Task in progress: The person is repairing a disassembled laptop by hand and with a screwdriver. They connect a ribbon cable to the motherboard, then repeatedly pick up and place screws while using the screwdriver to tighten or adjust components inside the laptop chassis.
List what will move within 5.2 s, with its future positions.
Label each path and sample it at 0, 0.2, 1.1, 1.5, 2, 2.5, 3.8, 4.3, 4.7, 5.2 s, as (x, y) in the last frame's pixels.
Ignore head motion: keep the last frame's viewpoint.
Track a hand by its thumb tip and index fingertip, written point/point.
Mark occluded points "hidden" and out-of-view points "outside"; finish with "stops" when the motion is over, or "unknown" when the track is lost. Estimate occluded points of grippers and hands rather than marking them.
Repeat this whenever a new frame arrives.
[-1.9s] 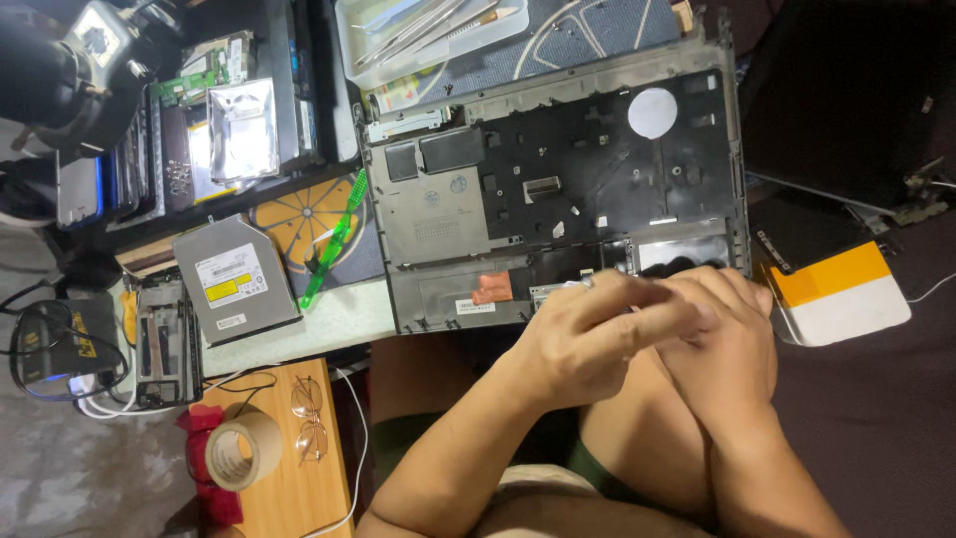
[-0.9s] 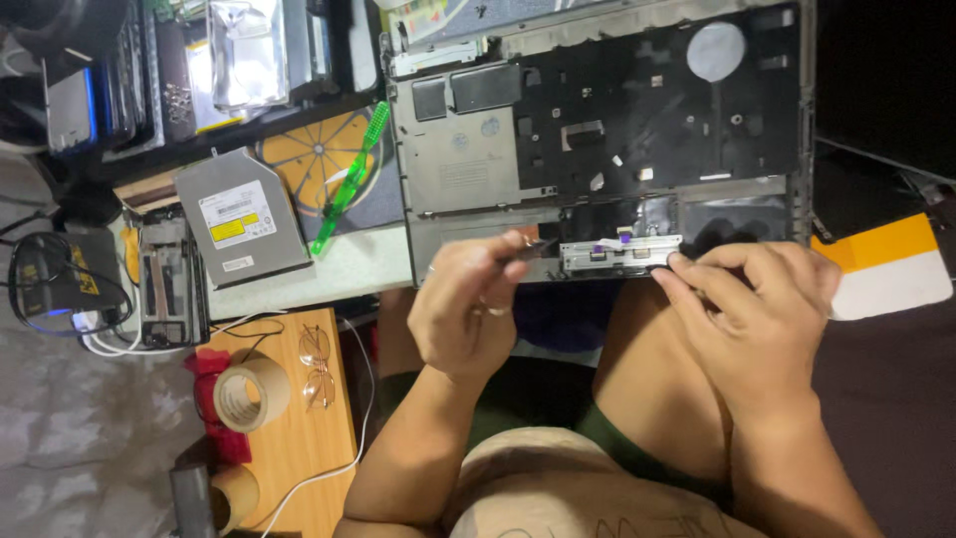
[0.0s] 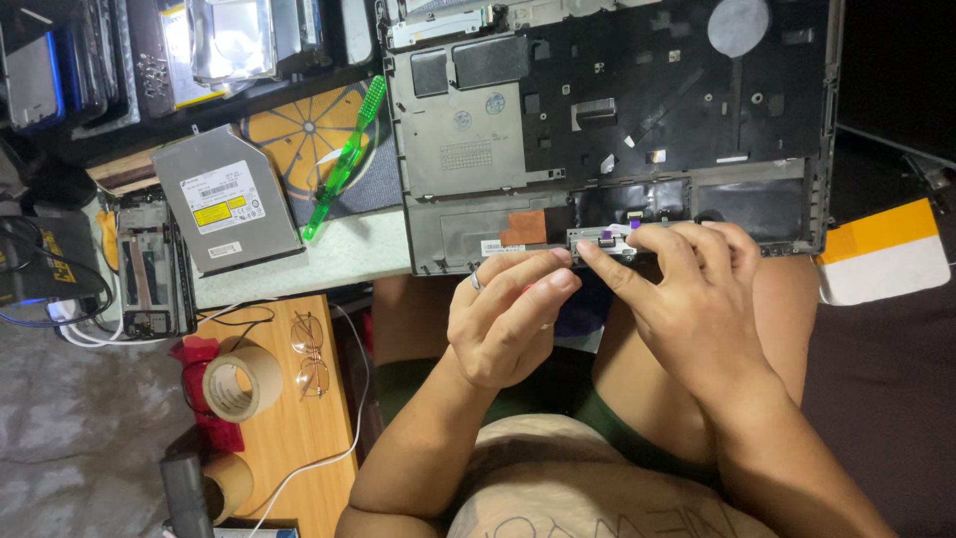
metal precision screwdriver with red cap: (547, 279) (537, 283) (521, 242) (404, 191) (423, 186) (424, 189) (482, 217) (495, 225) (510, 234) (497, 200)
tiny black screw: hidden hidden hidden hidden hidden outside (605, 185) (615, 190) (624, 172) (613, 166)
left hand: (563, 277)/(560, 267) (570, 270)/(570, 265) (530, 238)/(508, 219) (388, 183)/(337, 149) (408, 177)/(366, 140) (412, 179)/(369, 142) (475, 243)/(381, 226) (493, 255)/(396, 239) (514, 260)/(434, 274) (488, 233)/(403, 220)
right hand: (636, 275)/(585, 242) (633, 274)/(584, 244) (633, 267)/(587, 241) (603, 236)/(588, 211) outside outside (642, 185)/(634, 134) (631, 191)/(624, 142) (635, 183)/(647, 148) (625, 177)/(618, 158)

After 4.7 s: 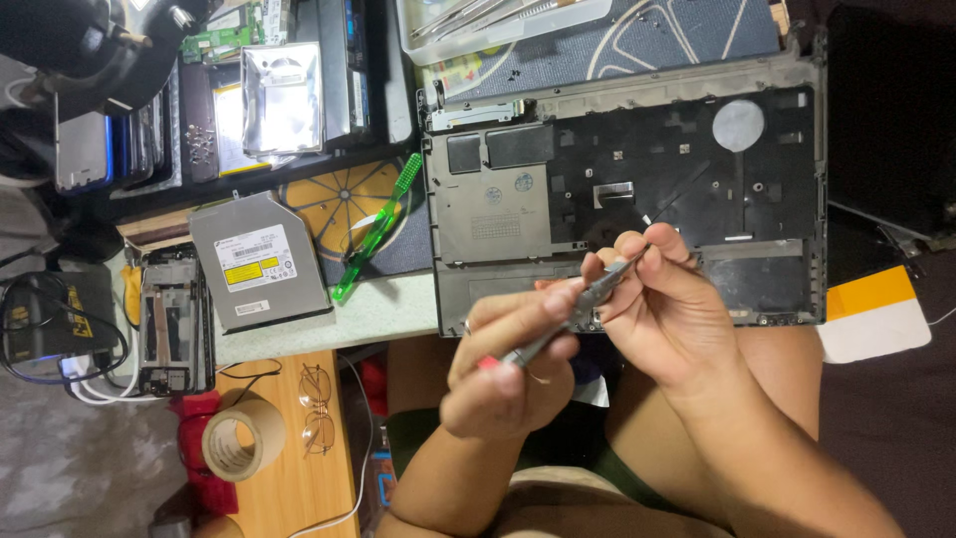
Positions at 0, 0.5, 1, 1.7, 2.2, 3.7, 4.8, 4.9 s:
metal precision screwdriver with red cap: (565, 317) (553, 286) (529, 262) (567, 313) (574, 317) (590, 316) (585, 305) (595, 318)
tiny black screw: (644, 251) (633, 246) (620, 241) (594, 292) hidden hidden hidden hidden
left hand: (564, 338)/(501, 353) (539, 312)/(473, 304) (513, 272)/(445, 251) (565, 320)/(532, 324) (576, 317)/(568, 309) (629, 314)/(637, 295) (610, 304)/(627, 289) (614, 327)/(639, 317)
right hand: (654, 261)/(664, 232) (644, 255)/(638, 240) (635, 240)/(627, 225) (623, 309)/(600, 286) (613, 316)/(588, 293) (633, 327)/(645, 308) (742, 284)/(764, 288) (736, 289)/(758, 290)

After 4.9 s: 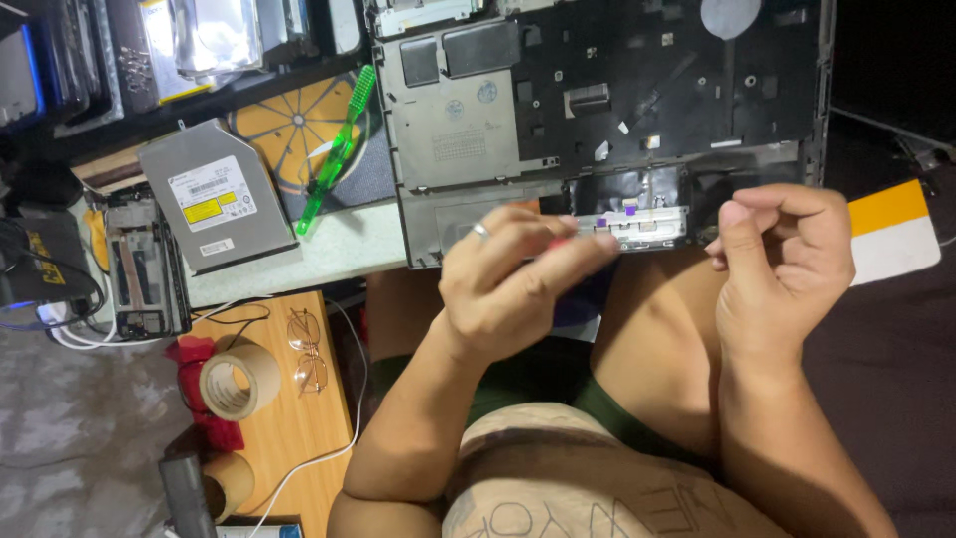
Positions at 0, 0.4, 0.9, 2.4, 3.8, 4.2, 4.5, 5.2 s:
metal precision screwdriver with red cap: (562, 241) (569, 236) (563, 225) (560, 229) (473, 187) (543, 225) (552, 232) (570, 256)
left hand: (586, 251)/(608, 235) (597, 241)/(614, 221) (586, 244)/(595, 211) (585, 236)/(597, 212) (482, 187)/(421, 146) (549, 225)/(529, 203) (551, 232)/(545, 210) (589, 251)/(609, 244)
right hand: (729, 207)/(753, 207) (606, 264)/(612, 252) (614, 263)/(596, 247) (612, 251)/(598, 245) (631, 257)/(583, 226) (622, 255)/(582, 229) (625, 256)/(582, 226) (615, 263)/(606, 252)

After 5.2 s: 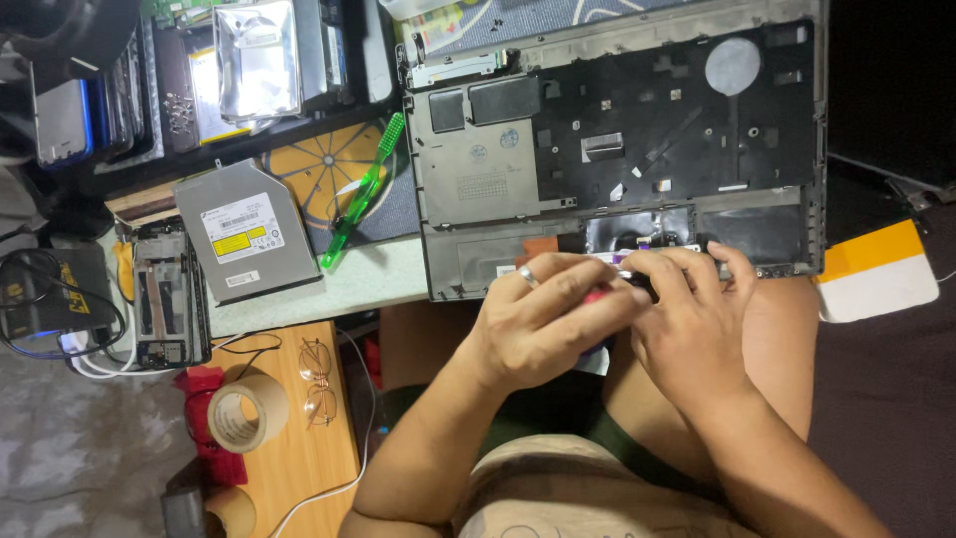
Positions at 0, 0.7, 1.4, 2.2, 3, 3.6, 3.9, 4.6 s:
metal precision screwdriver with red cap: (596, 296) (604, 302) (613, 285) (623, 298) (618, 286) (467, 217) (472, 213) (484, 221)
left hand: (612, 291)/(635, 287) (613, 305)/(643, 301) (601, 299)/(659, 295) (616, 313)/(666, 302) (608, 306)/(637, 297) (476, 214)/(420, 160) (494, 215)/(440, 157) (502, 221)/(451, 163)
right hand: (630, 300)/(621, 290) (638, 297)/(617, 278) (640, 303)/(622, 285) (638, 312)/(626, 289) (636, 304)/(622, 288) (656, 293)/(603, 257) (637, 294)/(599, 260) outside/(522, 7)

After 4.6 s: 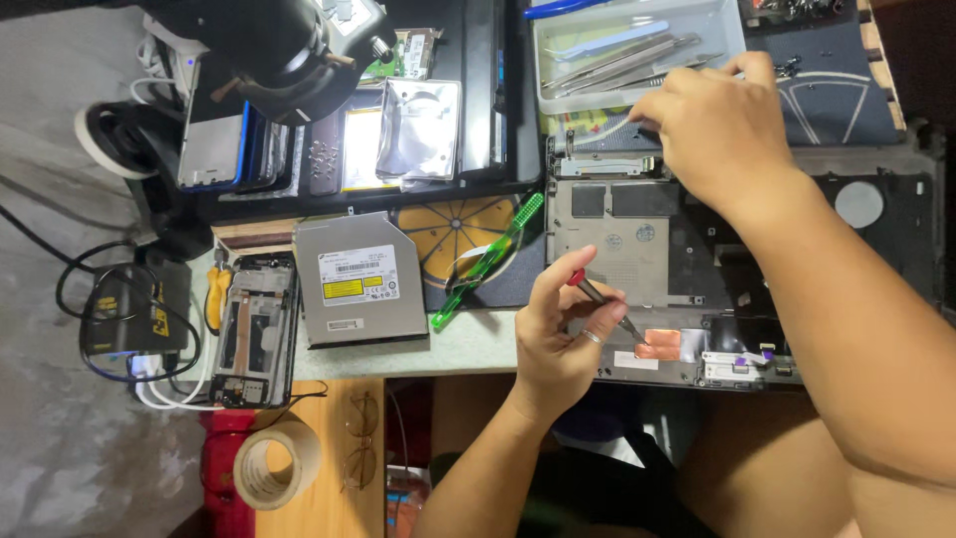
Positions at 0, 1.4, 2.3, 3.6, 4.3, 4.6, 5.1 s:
metal precision screwdriver with red cap: (606, 305) (746, 352) (761, 344) (648, 279) (809, 327) (798, 343) (855, 371)
tiny black screw: hidden (784, 290) (789, 287) (739, 283) (868, 335) (817, 347) hidden
left hand: (620, 307)/(587, 249) (733, 358)/(683, 378) (747, 351)/(696, 375) (654, 281)/(581, 248) (816, 336)/(790, 291) (805, 346)/(814, 312) (830, 366)/(889, 334)
right hand: (653, 119)/(643, 127) (802, 282)/(790, 283) (799, 293)/(788, 290) (768, 288)/(748, 285) (840, 342)/(859, 335) (818, 364)/(809, 343) (828, 374)/(821, 361)

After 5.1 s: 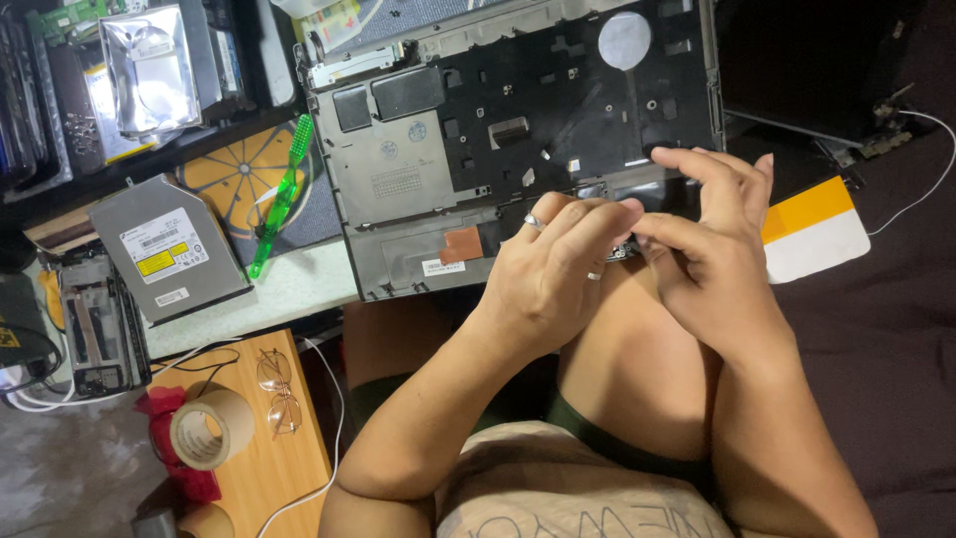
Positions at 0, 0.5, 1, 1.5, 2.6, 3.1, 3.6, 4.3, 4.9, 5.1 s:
metal precision screwdriver with red cap: (615, 239) (642, 227) hidden hidden hidden hidden (653, 243) (654, 217) (658, 225) hidden
left hand: (609, 239)/(623, 195) (648, 234)/(657, 190) (634, 234)/(692, 191) (642, 241)/(694, 204) (661, 260)/(681, 230) (645, 263)/(707, 256) (634, 257)/(698, 238) (640, 258)/(672, 224) (650, 248)/(700, 233) (643, 258)/(687, 232)
right hand: (646, 242)/(629, 232) (643, 246)/(641, 232) (634, 235)/(645, 224) (636, 240)/(631, 216) (641, 246)/(639, 221) (640, 242)/(631, 220) (644, 262)/(655, 247) (638, 261)/(658, 270) (640, 272)/(654, 257) (634, 269)/(655, 260)

